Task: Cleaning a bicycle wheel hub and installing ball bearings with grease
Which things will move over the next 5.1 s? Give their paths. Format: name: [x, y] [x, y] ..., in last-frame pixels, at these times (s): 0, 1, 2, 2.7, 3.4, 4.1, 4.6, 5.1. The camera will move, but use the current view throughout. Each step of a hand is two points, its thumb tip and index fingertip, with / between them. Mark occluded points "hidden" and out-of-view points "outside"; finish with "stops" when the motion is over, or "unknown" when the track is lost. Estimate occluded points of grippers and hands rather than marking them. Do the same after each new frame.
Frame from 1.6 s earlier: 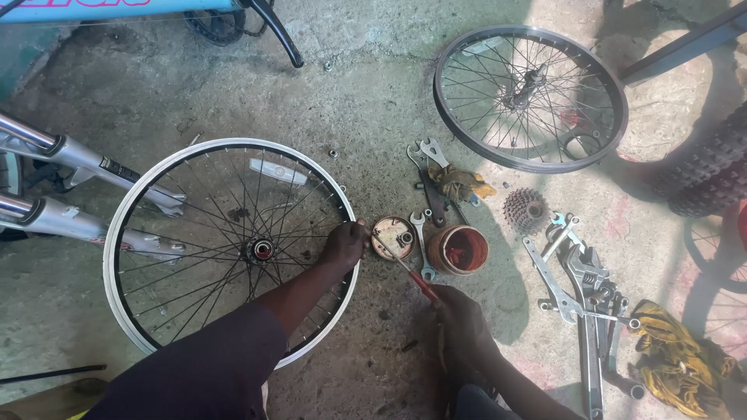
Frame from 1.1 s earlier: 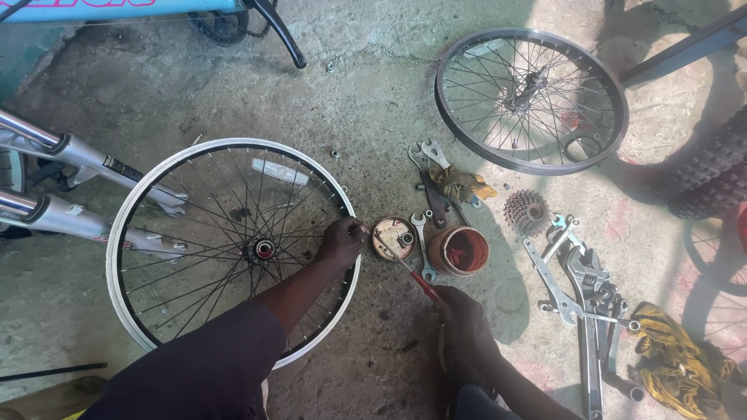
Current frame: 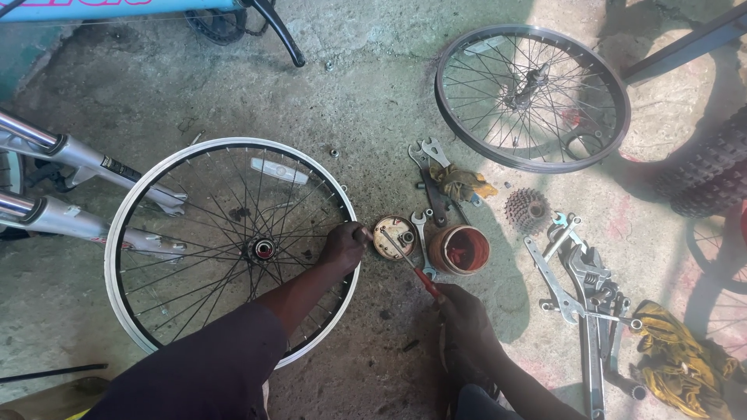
red-handled screwdriver: [414, 268] [414, 266] [405, 270] [427, 277] [412, 270] [409, 272] [441, 269] [509, 250]
left hand: [360, 237]/[368, 242] [364, 237]/[370, 238] [363, 218]/[372, 237] [362, 236]/[365, 242] [365, 241]/[369, 240] [377, 229]/[374, 247] [367, 226]/[370, 231] [374, 220]/[382, 228]
right hand: [442, 298]/[434, 290] [433, 294]/[426, 289] [432, 303]/[424, 291] [453, 305]/[448, 292] [432, 294]/[430, 284] [439, 303]/[431, 285] [468, 307]/[473, 283] [510, 284]/[522, 277]

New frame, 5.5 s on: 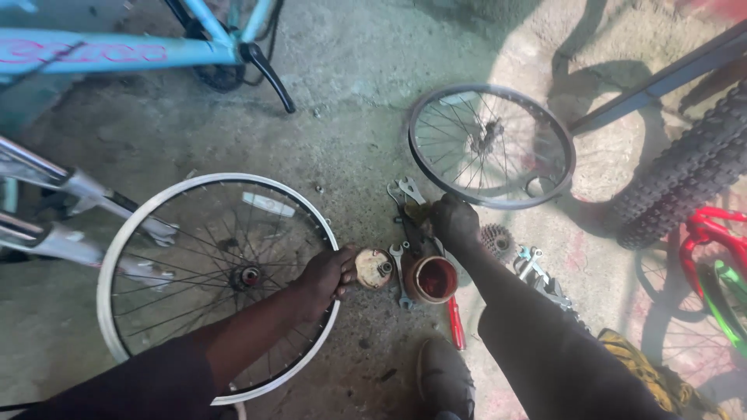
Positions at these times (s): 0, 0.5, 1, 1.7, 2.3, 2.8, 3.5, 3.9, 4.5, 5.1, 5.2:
small dirty yellow-brown rag: [425, 213] [413, 312] hidden hidden hidden hidden outside hidden hidden hidden outside
left hand: [351, 246]/[345, 269] [235, 272]/[300, 290] [317, 377]/[320, 329] unknown
right hand: [432, 216]/[436, 215] [433, 175]/[447, 198] [370, 77]/[277, 136] [94, 409]/[138, 337] [170, 286]/[225, 237] [122, 370]/[108, 358] [279, 380]/[283, 382] [187, 371]/[204, 348] [179, 333]/[188, 318] [401, 169]/[348, 142] [345, 226]/[289, 226]

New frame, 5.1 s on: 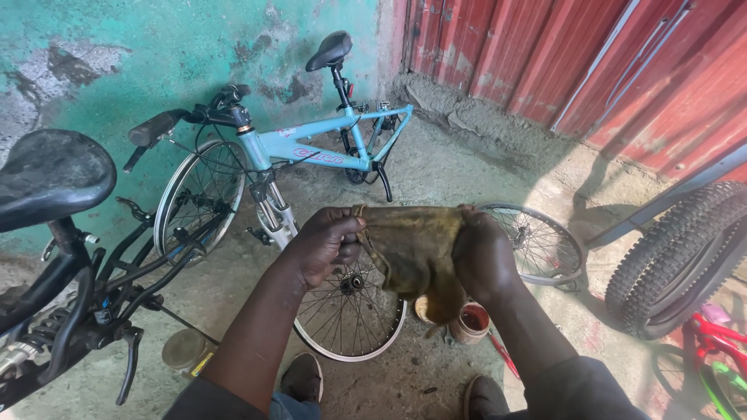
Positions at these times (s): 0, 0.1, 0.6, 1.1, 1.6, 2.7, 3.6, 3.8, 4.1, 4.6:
small dirty yellow-brown rag: [414, 251] [408, 251] [393, 267] [383, 263] [401, 253] [427, 239] [390, 276] [393, 274] [398, 272] [393, 277]
bunch of small steel ball bearings: hidden hidden hidden hidden hidden hidden [359, 235] [370, 240] [379, 246] [391, 254]
left hand: [365, 226]/[361, 229] [368, 224]/[363, 226] [367, 222]/[358, 224] [356, 229]/[344, 233] [344, 223]/[330, 229] [357, 211]/[371, 223] [316, 207]/[368, 199] [333, 222]/[389, 203] [360, 235]/[402, 207] [330, 216]/[375, 188]
right hand: [469, 218]/[452, 207] [445, 236]/[422, 235] [419, 245]/[406, 230] [400, 250]/[388, 234] [429, 232]/[427, 215] [418, 218]/[413, 216] [399, 249]/[381, 246] [405, 248]/[380, 250] [404, 255]/[382, 252] [419, 256]/[396, 254]

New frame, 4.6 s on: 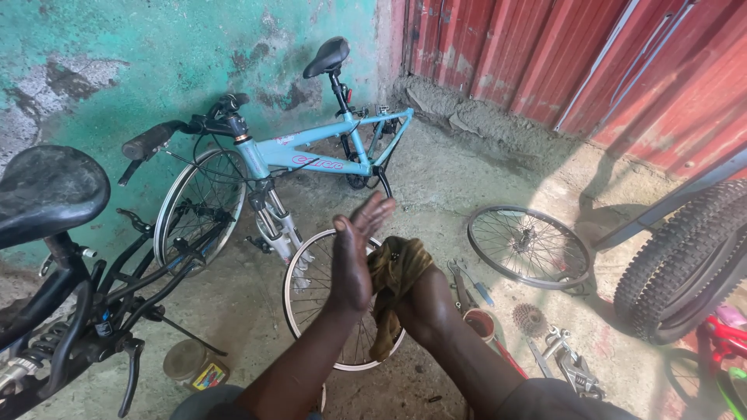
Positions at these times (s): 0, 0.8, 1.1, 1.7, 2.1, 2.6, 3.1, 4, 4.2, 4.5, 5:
small dirty yellow-brown rag: [397, 280] [440, 245] [427, 263] [414, 264] [397, 261] [376, 268] [370, 259] [381, 265] [377, 267] [376, 264] [384, 261]
bunch of small steel ball bearings: [394, 257] hidden hidden hidden hidden [375, 258] [379, 261] [386, 268] [387, 267] stops
left hand: [331, 219]/[378, 189] [427, 278]/[436, 229] [427, 277]/[422, 249] [387, 236]/[405, 276] [354, 219]/[363, 228] [329, 209]/[340, 220] [329, 208]/[337, 213] [364, 239]/[352, 231] [364, 238]/[357, 230] [347, 229]/[341, 224] [344, 230]/[339, 227]
right hand: [423, 258]/[400, 257] [431, 237]/[409, 236] [442, 232]/[421, 232] [433, 234]/[415, 236] [426, 243]/[402, 247] [388, 249]/[373, 252] [371, 286]/[387, 261] [404, 268]/[402, 264] [398, 270]/[399, 264] [404, 283]/[411, 281] [425, 257]/[427, 261]

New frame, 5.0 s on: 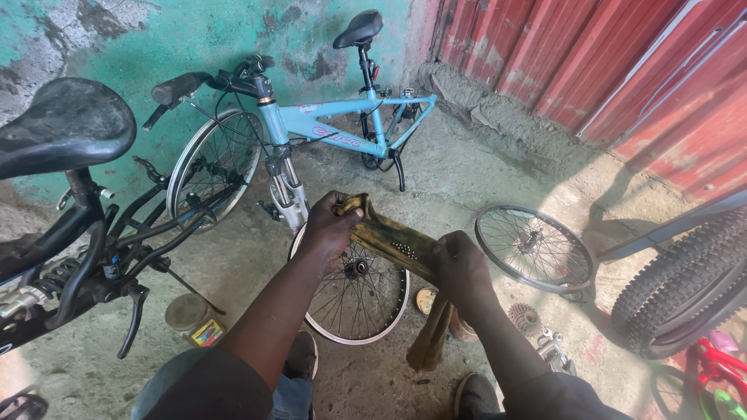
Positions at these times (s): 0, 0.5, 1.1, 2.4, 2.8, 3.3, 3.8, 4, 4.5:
small dirty yellow-brown rag: [397, 245] [395, 245] [388, 242] [407, 238] [431, 245] [433, 235] [421, 230] [418, 231] [421, 224]
left hand: [360, 211]/[354, 207] [353, 209]/[350, 208] [338, 199]/[333, 200] [405, 207]/[413, 216] [393, 207]/[412, 221] [420, 240]/[421, 231] [403, 203]/[414, 236] [360, 190]/[414, 201] [343, 188]/[421, 176]
right hand: [441, 245]/[440, 250] [441, 250]/[443, 251] [435, 255]/[434, 267] [388, 276]/[410, 223] [438, 230]/[423, 231] [414, 238]/[434, 226] [407, 225]/[421, 206] [418, 233]/[418, 211] [414, 222]/[428, 222]

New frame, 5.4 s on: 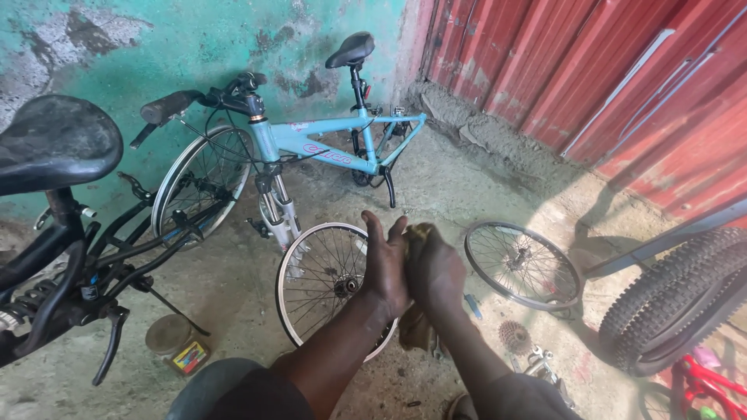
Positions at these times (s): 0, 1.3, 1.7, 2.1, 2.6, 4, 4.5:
small dirty yellow-brown rag: [416, 249] [414, 251] [413, 259] [412, 266] [402, 266] [398, 270] [401, 273]
bunch of small steel ball bearings: hidden [403, 245] [409, 255] [411, 264] hidden [391, 268] hidden
left hand: [350, 214]/[403, 214] [374, 226]/[399, 229] [406, 256]/[403, 250] [395, 269]/[402, 254] [403, 270]/[415, 257] [387, 249]/[389, 254] [389, 252]/[404, 255]
right hand: [412, 234]/[416, 236] [436, 239]/[432, 249] [429, 252]/[426, 260] [426, 258]/[423, 260] [408, 273]/[413, 269] [408, 300]/[413, 263] [410, 269]/[424, 290]

